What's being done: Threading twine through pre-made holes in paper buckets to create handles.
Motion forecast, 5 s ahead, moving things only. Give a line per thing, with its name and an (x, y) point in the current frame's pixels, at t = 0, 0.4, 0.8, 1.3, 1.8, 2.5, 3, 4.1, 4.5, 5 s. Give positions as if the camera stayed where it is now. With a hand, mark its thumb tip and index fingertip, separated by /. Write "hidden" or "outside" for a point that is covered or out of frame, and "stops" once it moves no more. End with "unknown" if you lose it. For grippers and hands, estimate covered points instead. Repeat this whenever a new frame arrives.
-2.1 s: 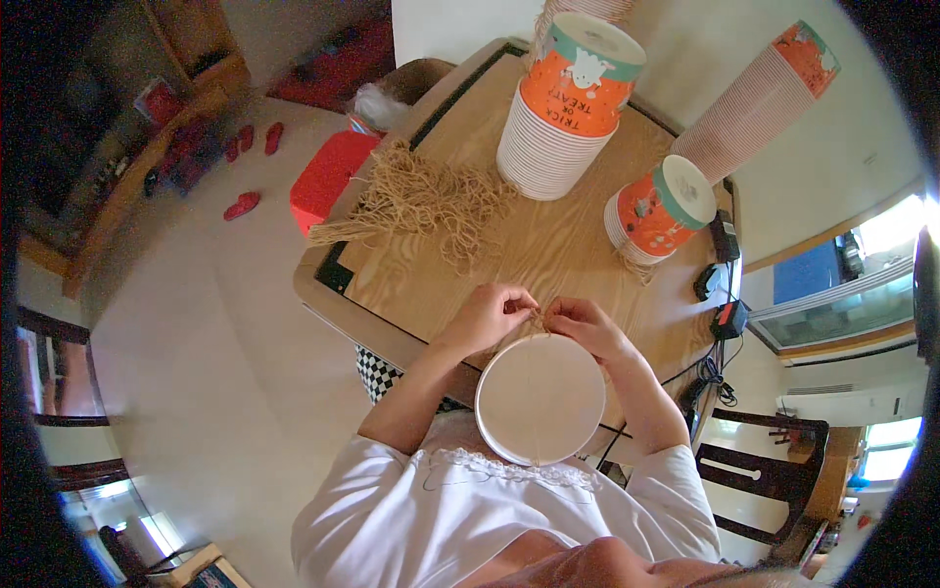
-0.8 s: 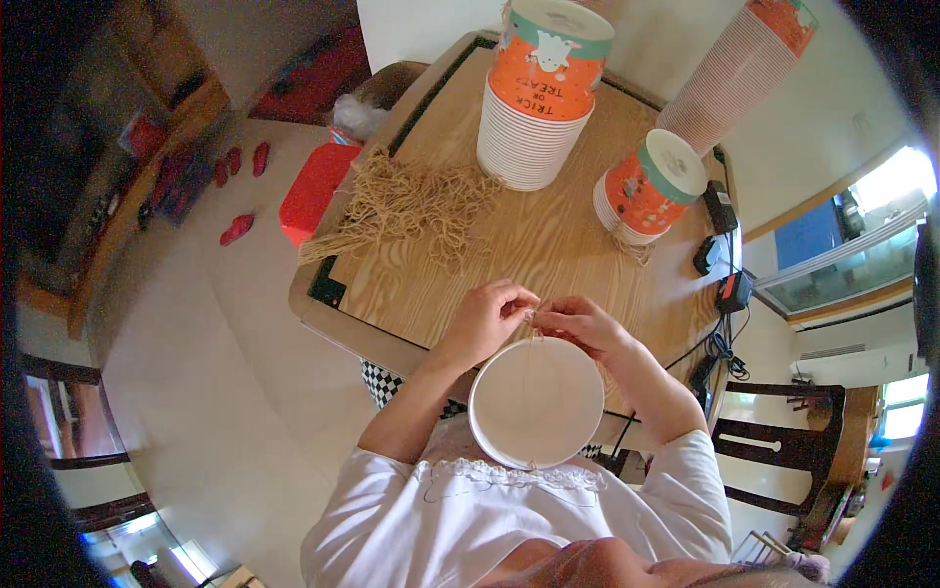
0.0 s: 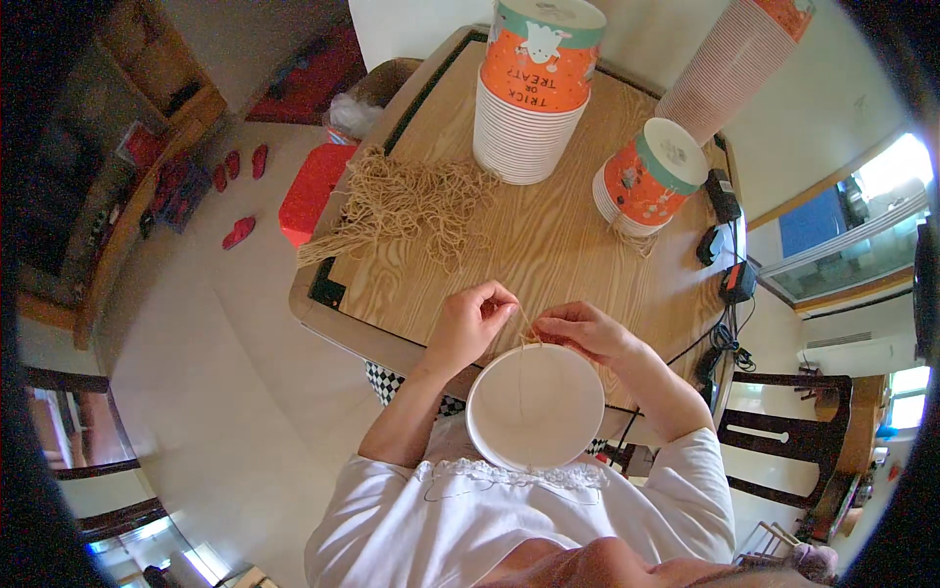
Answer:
orange Halloween paper bucket: (535, 406) (532, 406) (531, 403) (528, 405) (532, 406) (532, 394) (521, 403) (549, 339) (645, 233) (691, 136)
piece of brown twine: (526, 322) (523, 322) (524, 318) (521, 320) (520, 321) (518, 313) (527, 335) (567, 341) hidden hidden
left hand: (514, 306)/(509, 304) (515, 305)/(510, 301) (516, 307)/(512, 303) (515, 307)/(511, 303) (512, 304)/(505, 302) (503, 296)/(502, 288) (523, 329)/(529, 279) (485, 359)/(504, 331) (486, 325)/(480, 300) (483, 320)/(482, 311)
right hand: (539, 323)/(532, 333) (535, 334)/(533, 343) (530, 333)/(530, 337) (528, 336)/(527, 341) (533, 340)/(531, 344) (541, 322)/(539, 324) (529, 395)/(519, 380) (606, 299)/(602, 274) (723, 242)/(721, 206) (738, 164)/(738, 138)

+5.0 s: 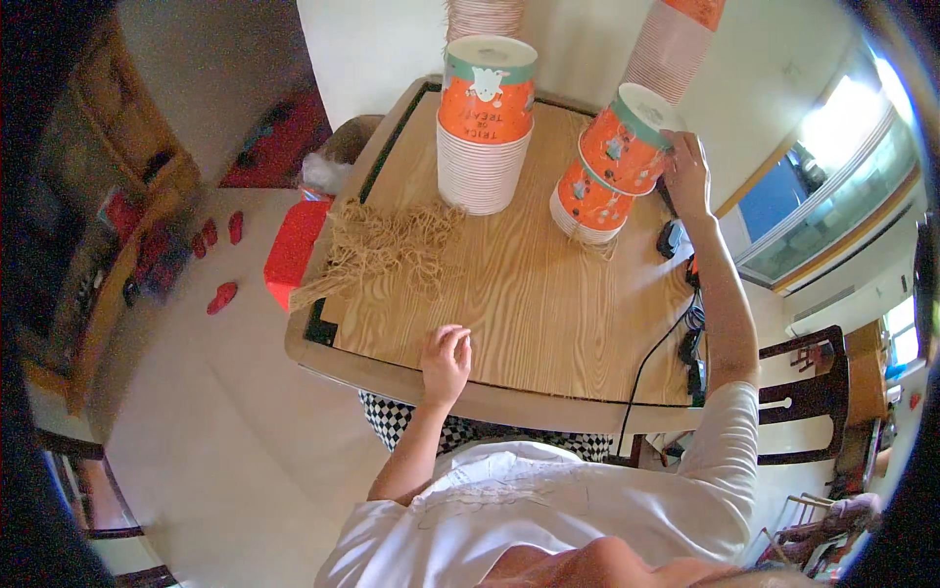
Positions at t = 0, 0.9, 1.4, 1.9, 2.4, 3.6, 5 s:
orange Halloween paper bucket: (627, 141) (602, 176) (603, 178) (601, 180) (599, 182) (602, 182) (598, 173)
left hand: (468, 340)/(466, 332) (469, 340)/(467, 334) (468, 342)/(467, 336) (469, 341)/(468, 335) (468, 343)/(467, 337) (581, 245)/(567, 234) (574, 230)/(568, 215)
right hand: (673, 155)/(668, 132) (639, 189)/(632, 169) (637, 191)/(630, 167) (629, 195)/(624, 169) (622, 209)/(625, 172) (635, 209)/(641, 190) (622, 177)/(631, 171)

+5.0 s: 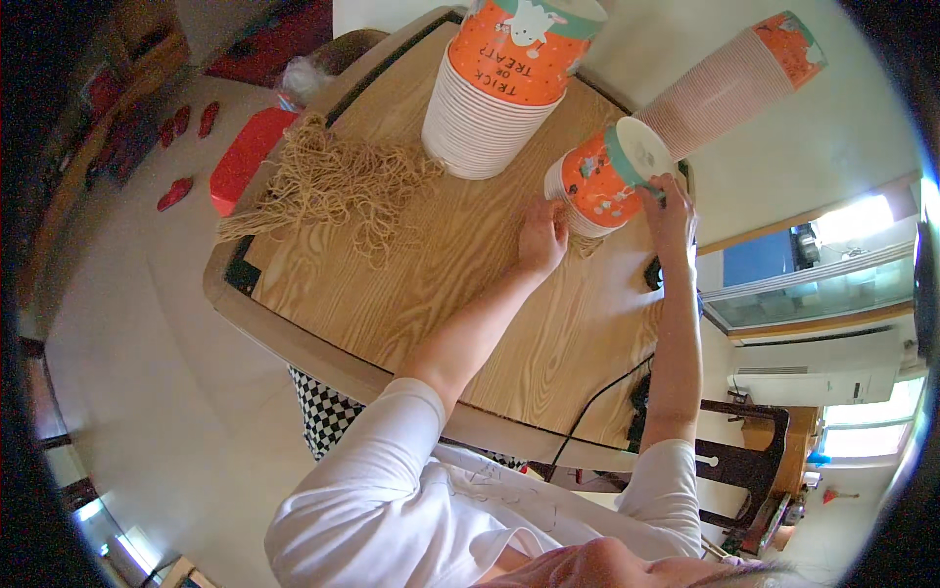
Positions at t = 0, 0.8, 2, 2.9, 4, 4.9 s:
left hand: (563, 225)/(561, 206) (554, 223)/(566, 204) (561, 231)/(579, 217) (559, 233)/(578, 220) (563, 234)/(583, 225) (564, 238)/(585, 225)
right hand: (641, 189)/(653, 186) (639, 191)/(649, 186) (655, 198)/(657, 190) (656, 198)/(657, 192) (658, 201)/(659, 192) (661, 204)/(660, 192)

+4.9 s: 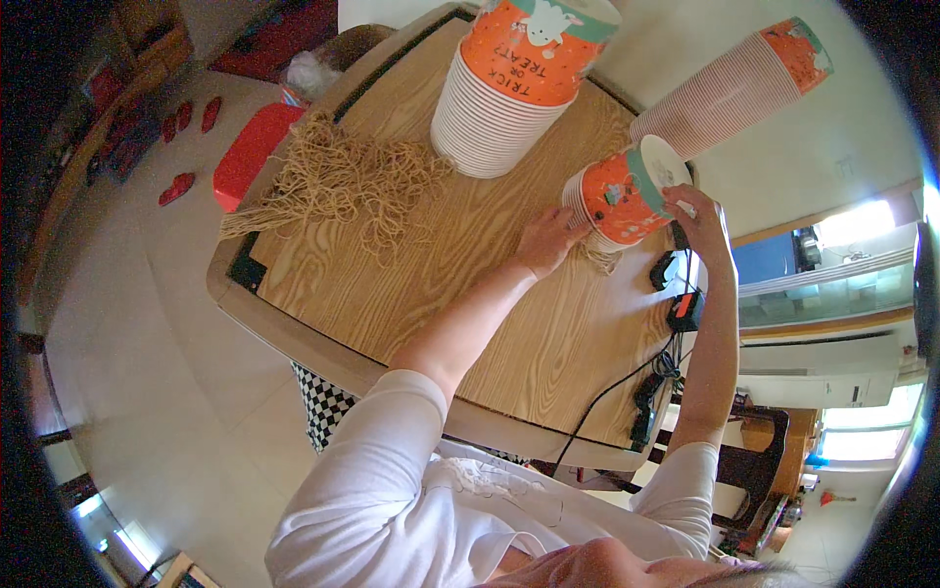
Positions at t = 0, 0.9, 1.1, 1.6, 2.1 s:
left hand: (572, 238)/(592, 226) (584, 238)/(582, 236) (569, 247)/(568, 244) (535, 303)/(533, 302) (506, 176)/(512, 146)
right hand: (668, 207)/(668, 195) (668, 206)/(674, 202) (664, 202)/(669, 199) (669, 156)/(671, 144) (586, 27)/(586, 4)

